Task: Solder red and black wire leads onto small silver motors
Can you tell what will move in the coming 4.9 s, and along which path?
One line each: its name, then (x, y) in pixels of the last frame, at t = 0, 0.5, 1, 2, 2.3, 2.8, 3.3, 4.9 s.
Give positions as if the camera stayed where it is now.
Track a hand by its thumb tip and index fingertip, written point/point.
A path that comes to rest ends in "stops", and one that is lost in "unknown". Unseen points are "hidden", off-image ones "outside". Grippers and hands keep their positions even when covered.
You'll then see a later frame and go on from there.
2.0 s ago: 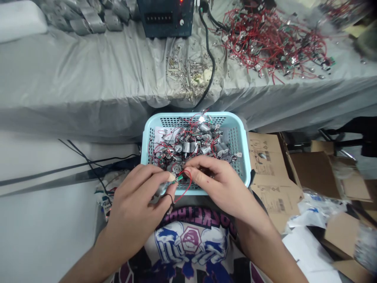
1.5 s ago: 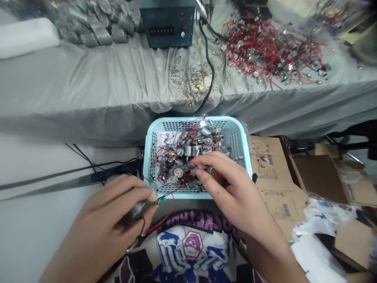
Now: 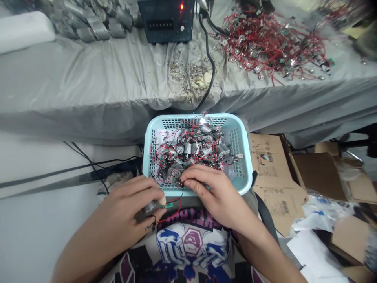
small silver motor: (149, 210) (140, 211) (141, 214) (157, 199) (164, 192) (165, 194) (169, 197) hidden
red and black wire lead with green board: (170, 207) (163, 206) (164, 210) (171, 199) (187, 196) (194, 192) (198, 190) hidden
left hand: (163, 201)/(164, 210) (154, 202)/(155, 209) (155, 206)/(156, 214) (180, 214)/(169, 207) (173, 205)/(187, 180) (170, 196)/(176, 186) (174, 198)/(176, 201) unknown
right hand: (185, 180)/(179, 186) (186, 180)/(174, 182) (181, 185)/(174, 189) (187, 212)/(188, 173) (194, 193)/(194, 196) (210, 195)/(206, 200) (220, 190)/(211, 196) (268, 62)/(255, 70)

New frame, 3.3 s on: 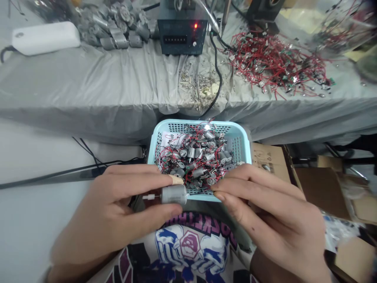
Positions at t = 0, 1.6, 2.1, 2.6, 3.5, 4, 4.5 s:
small silver motor: (174, 195) hidden (205, 79) (209, 71) (209, 50) stops
red and black wire lead with green board: (201, 191) hidden hidden hidden (229, 70) stops
red and black wire lead: hidden (265, 79) (295, 42) (251, 47) (239, 46) (241, 38) (245, 27)
right hand: (222, 192)/(214, 197) (272, 78)/(259, 83) (304, 37)/(304, 32) (256, 55)/(258, 29) (244, 49)/(244, 49) (243, 53)/(245, 34) (254, 31)/(248, 26)

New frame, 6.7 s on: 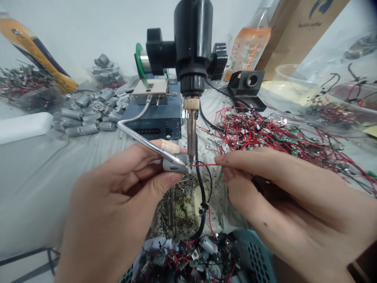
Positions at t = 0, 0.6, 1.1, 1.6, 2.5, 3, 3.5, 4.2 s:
small silver motor: (175, 163) (175, 163) (177, 165) (180, 172) hidden hidden hidden hidden
red and black wire lead with green board: (206, 206) (205, 207) (207, 209) (212, 216) hidden hidden outside outside
left hand: (177, 170)/(177, 140) (177, 169)/(181, 153) (180, 174)/(181, 155) (180, 180)/(174, 162) unknown

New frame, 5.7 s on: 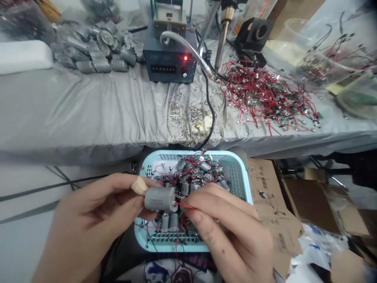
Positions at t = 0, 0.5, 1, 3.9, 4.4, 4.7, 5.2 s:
small silver motor: hidden hidden (165, 213) hidden hidden hidden (162, 119)
red and black wire lead: (186, 206) (197, 213) (204, 212) hidden hidden hidden (266, 132)
right hand: (187, 211)/(180, 211) (198, 218)/(189, 219) (215, 218)/(205, 201) (219, 201)/(212, 193) unknown

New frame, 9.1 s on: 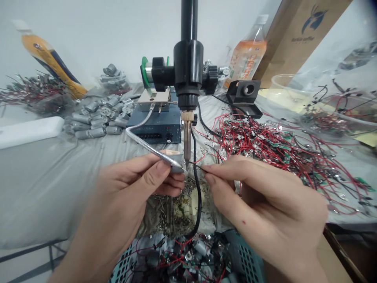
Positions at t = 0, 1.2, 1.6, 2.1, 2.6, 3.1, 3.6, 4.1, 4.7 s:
right hand: (210, 174)/(207, 188) (217, 171)/(213, 184) (217, 170)/(212, 181) (215, 170)/(212, 182) (217, 171)/(213, 184) (220, 174)/(214, 188) (218, 174)/(213, 187) (218, 172)/(213, 187) (218, 171)/(212, 183)

